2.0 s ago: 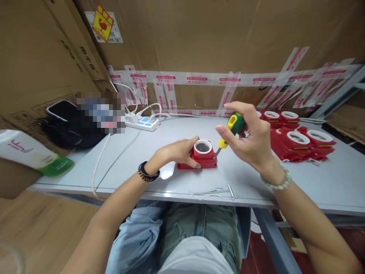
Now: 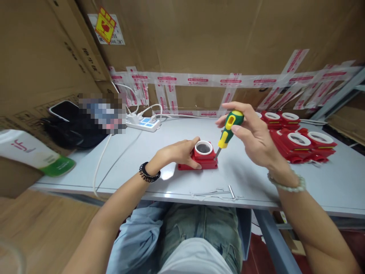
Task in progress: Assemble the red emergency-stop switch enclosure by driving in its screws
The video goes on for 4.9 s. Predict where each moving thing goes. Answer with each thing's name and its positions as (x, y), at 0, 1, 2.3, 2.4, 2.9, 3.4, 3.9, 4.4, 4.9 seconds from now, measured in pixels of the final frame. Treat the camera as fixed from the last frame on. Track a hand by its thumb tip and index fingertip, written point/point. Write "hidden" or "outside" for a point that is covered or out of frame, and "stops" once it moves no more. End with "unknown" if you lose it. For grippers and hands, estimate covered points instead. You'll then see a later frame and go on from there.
green and yellow screwdriver: (229, 129) (230, 130) (228, 130) (229, 129) (232, 128) (248, 138) (227, 154) (239, 145) (242, 141)
small silver screw: hidden hidden hidden hidden hidden hidden (226, 190) (223, 185) (221, 182)
left hand: (201, 169)/(197, 151) (200, 169)/(197, 151) (200, 169)/(197, 151) (202, 170)/(200, 149) (189, 167)/(188, 149) (189, 168)/(187, 151) (189, 168)/(188, 148) stops
right hand: (228, 127)/(222, 107) (215, 132)/(229, 121) (215, 136)/(221, 121) (215, 134)/(223, 120) (220, 132)/(226, 119) (240, 133)/(246, 119) (216, 157)/(219, 147) (227, 146)/(232, 132) (232, 140)/(237, 125)

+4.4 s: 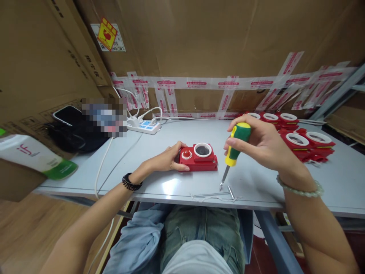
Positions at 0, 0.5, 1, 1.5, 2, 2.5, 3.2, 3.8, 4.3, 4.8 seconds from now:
green and yellow screwdriver: (236, 146) (239, 143) (239, 138) (223, 114) (219, 117) (219, 119) (218, 120) (215, 123) stops
red switch enclosure with white ring: (198, 158) (199, 157) (199, 157) (215, 159) stops
small silver screw: (221, 186) (219, 183) (215, 176) (199, 152) (196, 146) stops
small silver screw: (220, 190) (218, 186) (215, 180) stops
left hand: (189, 169)/(188, 150) (190, 169)/(189, 150) (191, 170)/(189, 150) (209, 171)/(203, 150) (210, 172)/(200, 152) stops
right hand: (225, 147)/(230, 133) (230, 142)/(234, 127) (229, 136)/(236, 123) (214, 104)/(223, 99) (210, 111)/(220, 105) (211, 112)/(219, 106) (209, 115)/(218, 107) (204, 119)/(215, 111) (204, 119)/(215, 111) (203, 124)/(210, 115)

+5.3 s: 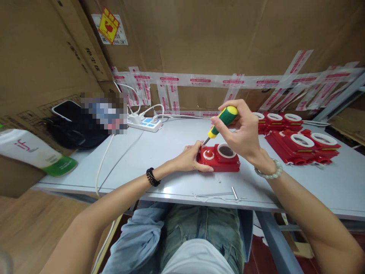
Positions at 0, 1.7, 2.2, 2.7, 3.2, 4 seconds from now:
green and yellow screwdriver: (221, 123) hidden (211, 122) stops

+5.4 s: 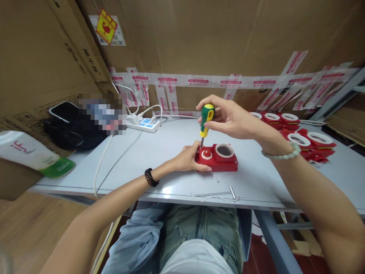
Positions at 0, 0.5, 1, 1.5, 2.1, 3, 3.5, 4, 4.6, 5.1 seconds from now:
green and yellow screwdriver: (206, 121) (206, 122) (262, 178) (260, 178) (247, 145) (236, 147) (228, 147) (210, 134) stops
small silver screw: (217, 180) (217, 180) (217, 180) (218, 180) (203, 157) (203, 161) (203, 161) (204, 162) hidden hidden
right hand: (202, 126)/(197, 112) (197, 126)/(202, 112) (252, 184)/(264, 166) (249, 185)/(262, 168) (237, 151)/(252, 133) (226, 156)/(236, 138) (217, 151)/(223, 137) (203, 135)/(200, 115) (204, 133)/(200, 111) (209, 136)/(199, 109)

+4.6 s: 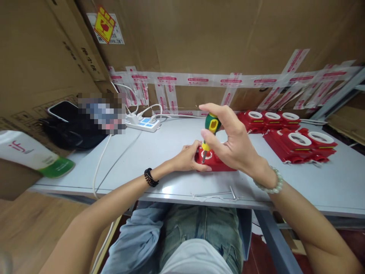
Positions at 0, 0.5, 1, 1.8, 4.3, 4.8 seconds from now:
right hand: (205, 132)/(200, 110) (209, 135)/(199, 108) (211, 134)/(202, 107) (204, 134)/(206, 108) (204, 137)/(203, 115) (200, 141)/(204, 118)

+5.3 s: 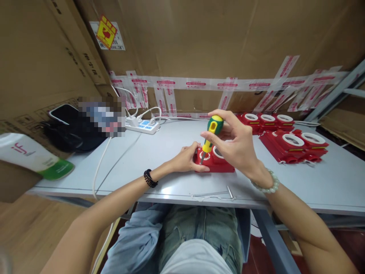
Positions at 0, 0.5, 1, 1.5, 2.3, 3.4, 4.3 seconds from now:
green and yellow screwdriver: (212, 133) (240, 122) (288, 155) (249, 197) (228, 160) (224, 157) (223, 151)
red switch enclosure with white ring: (216, 159) (215, 158) (192, 153) (192, 153) (193, 153) (193, 148) (193, 150)
short white string: (210, 197) (210, 197) (210, 197) (223, 198) (208, 182) (205, 179) (206, 178)
left hand: (210, 171)/(205, 150) (209, 170)/(203, 150) (182, 162)/(183, 140) (220, 203)/(214, 193) (195, 167)/(199, 145) (194, 162)/(196, 139) (193, 163)/(195, 142)
right hand: (200, 137)/(208, 118) (227, 123)/(245, 96) (260, 152)/(265, 146) (240, 201)/(236, 199) (220, 164)/(217, 165) (212, 160)/(210, 160) (210, 160)/(218, 159)

